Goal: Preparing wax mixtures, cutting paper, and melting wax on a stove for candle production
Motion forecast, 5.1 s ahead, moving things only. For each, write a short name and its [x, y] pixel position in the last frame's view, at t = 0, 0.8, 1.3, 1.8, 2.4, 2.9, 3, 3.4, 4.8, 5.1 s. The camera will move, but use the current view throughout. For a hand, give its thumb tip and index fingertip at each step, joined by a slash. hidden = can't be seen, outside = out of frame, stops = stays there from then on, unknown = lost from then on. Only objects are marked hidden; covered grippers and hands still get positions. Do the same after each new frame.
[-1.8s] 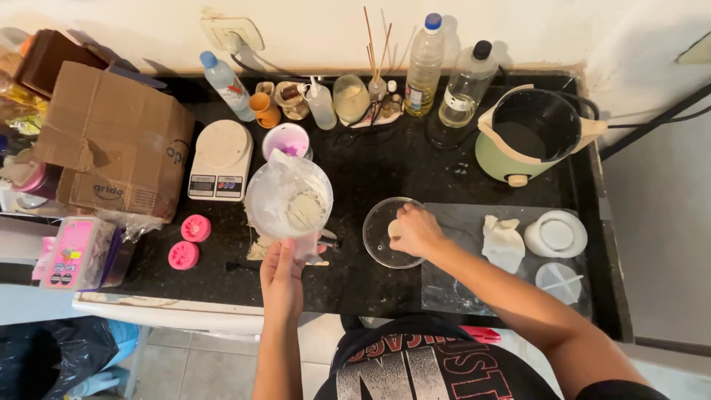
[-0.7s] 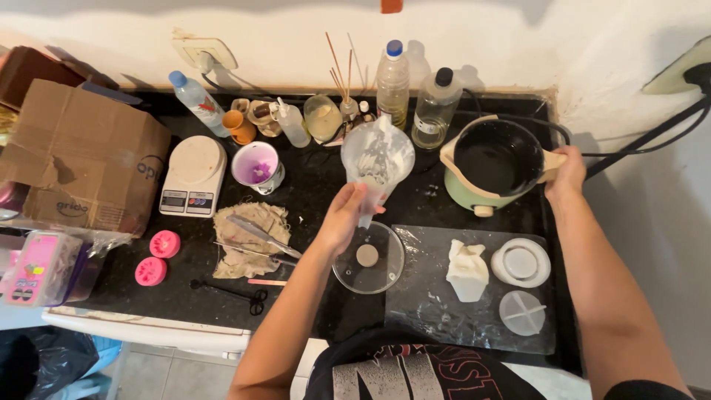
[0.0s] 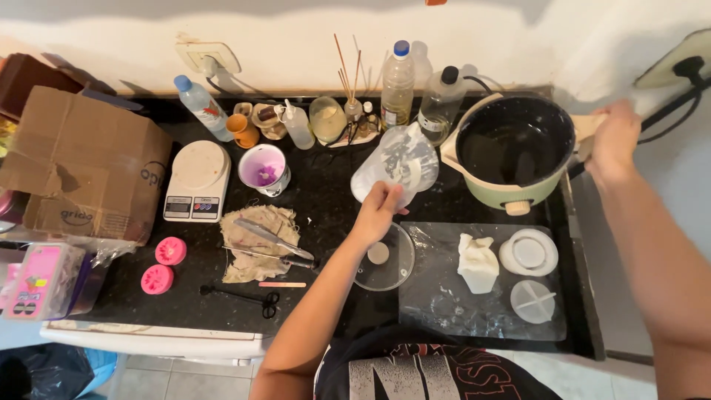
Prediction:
clear plastic measuring jug: [397, 169] [404, 176] [409, 161] [402, 161] [344, 166] [331, 207] [327, 217] [306, 233] [216, 276] [159, 235]
green electric melting pot: [512, 150] [502, 140] [509, 144] [500, 161] [502, 173] [517, 162] [517, 162] [517, 162] [517, 162] hidden
left hand: [398, 185]/[390, 201] [408, 190]/[402, 206] [396, 184]/[405, 192] [389, 184]/[398, 190] [330, 197]/[340, 204] [343, 253]/[342, 253] [345, 262]/[342, 261] [333, 287]/[325, 269] [243, 323]/[187, 306] [190, 344]/[178, 333]
right hand: [610, 111]/[604, 118] [581, 71]/[586, 110] [603, 101]/[592, 110] [572, 143]/[568, 149] [564, 159]/[562, 164] [409, 239]/[401, 233] [354, 269]/[352, 254] [329, 255]/[331, 260] [224, 331]/[222, 255] [169, 274]/[165, 219]

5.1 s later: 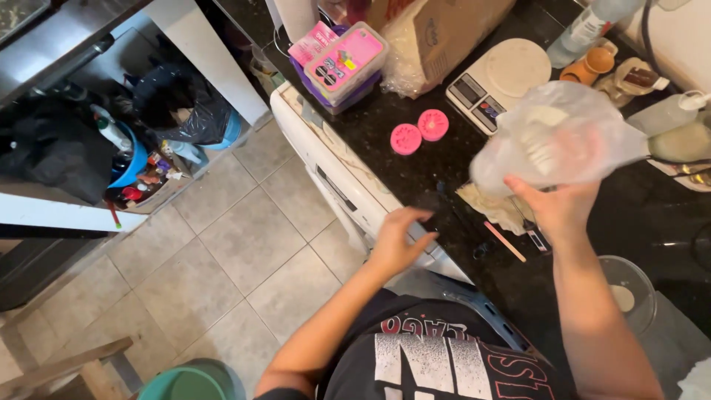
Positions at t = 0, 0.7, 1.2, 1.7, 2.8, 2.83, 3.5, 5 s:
clear plastic measuring jug: [555, 138] [467, 114] [465, 120] [461, 121] [458, 121] [458, 121] [457, 119] [455, 113]
left hand: [436, 235]/[431, 216] [385, 219]/[386, 208] [415, 160]/[380, 124] [414, 156]/[382, 125] [414, 156]/[386, 128] stops
right hand: [511, 174]/[588, 131] [458, 153]/[488, 108] [462, 152]/[477, 110] [460, 155]/[465, 112] [461, 151]/[454, 98] [462, 151]/[454, 98] [456, 144]/[450, 98] [450, 141]/[453, 91]

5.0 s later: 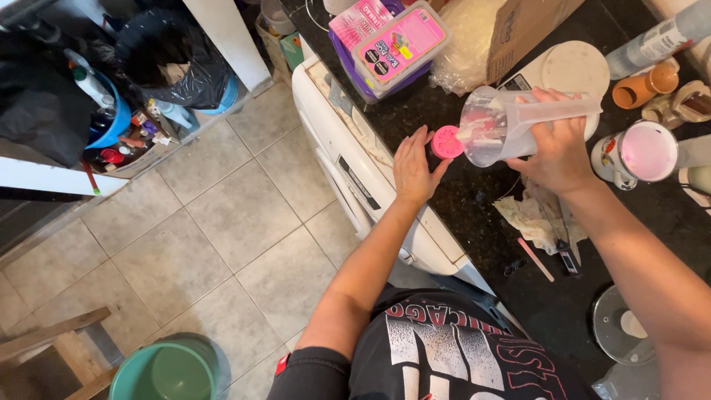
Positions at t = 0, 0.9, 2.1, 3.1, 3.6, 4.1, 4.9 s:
clear plastic measuring jug: [514, 126] [655, 132] outside outside outside outside outside
left hand: [451, 158]/[427, 130] [453, 163]/[428, 131] [627, 329]/[635, 300] [615, 312]/[622, 285] [616, 301]/[628, 273] [548, 277]/[550, 250] [519, 237]/[524, 212]
right hand: [501, 154]/[519, 101] [598, 160]/[710, 121] outside outside unknown

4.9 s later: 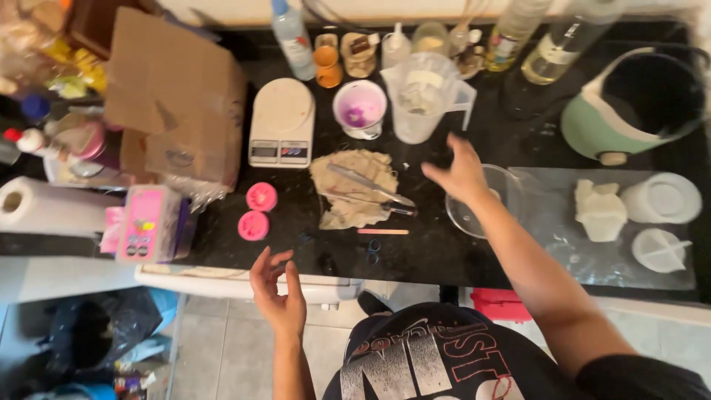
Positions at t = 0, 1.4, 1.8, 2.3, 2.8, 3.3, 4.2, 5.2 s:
glass pot lid with cream knob: [485, 201] [649, 88] [650, 85] [650, 85] [650, 85] [650, 85] [650, 85] hidden
left hand: [289, 264]/[270, 250] [383, 254]/[362, 241] [369, 260]/[349, 247] [365, 259]/[346, 245] [369, 259]/[349, 244] [370, 260]/[350, 245] [367, 261]/[347, 248] [306, 295]/[310, 293]
right hand: [428, 167]/[454, 137] [646, 95]/[671, 96] [701, 97]/[707, 100] [624, 146]/[595, 147] [616, 146]/[602, 154] [603, 147]/[599, 153] [602, 150]/[606, 157] [399, 202]/[399, 194]

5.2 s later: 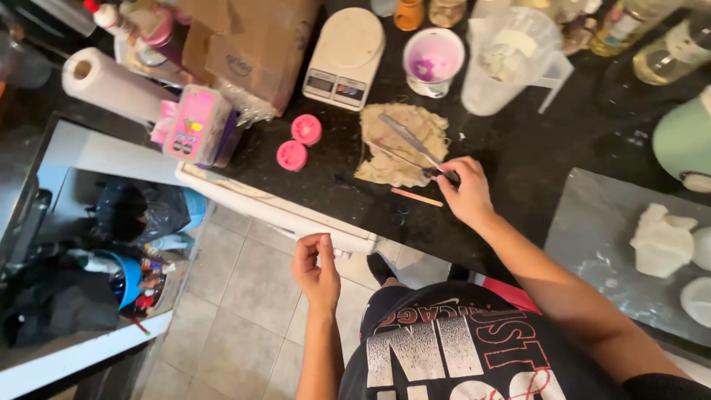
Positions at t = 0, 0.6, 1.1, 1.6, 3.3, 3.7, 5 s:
white enamel mug with purple wax: [433, 61] [441, 64] hidden hidden outside stops
left hand: [324, 237]/[327, 237] [251, 249]/[256, 252] [213, 353]/[222, 355] outside outside outside outside
right hand: [440, 176]/[443, 167] [446, 86]/[442, 90] [442, 84]/[440, 85] [265, 158]/[255, 160] unknown

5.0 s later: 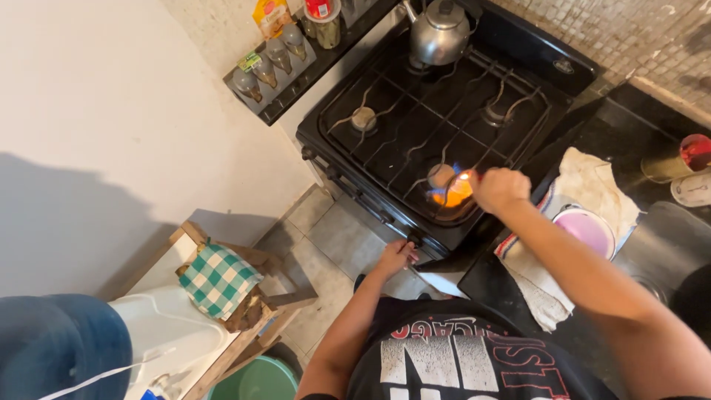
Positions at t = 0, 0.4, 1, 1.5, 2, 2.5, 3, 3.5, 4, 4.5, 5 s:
white enamel mug with purple wax: [581, 233] [581, 233] [581, 233] [570, 242] [479, 193] [444, 175] [444, 179] [444, 179] hidden hidden hidden
red lighter: [475, 178] [491, 225] [516, 300] [516, 300] [516, 300] [516, 300] [516, 300] [516, 300] hidden hidden hidden
left hand: [415, 243]/[417, 250] [412, 243]/[415, 253] [415, 248]/[420, 255] [414, 248]/[420, 254] [417, 245]/[424, 252] [418, 246]/[425, 253] [417, 270]/[417, 280] outside outside outside outside
right hand: [469, 175]/[496, 189] [554, 265]/[557, 279] [586, 292]/[571, 295] [577, 271]/[575, 276] [490, 226]/[493, 229] [454, 201]/[454, 204] [437, 295]/[429, 296] outside outside outside outside

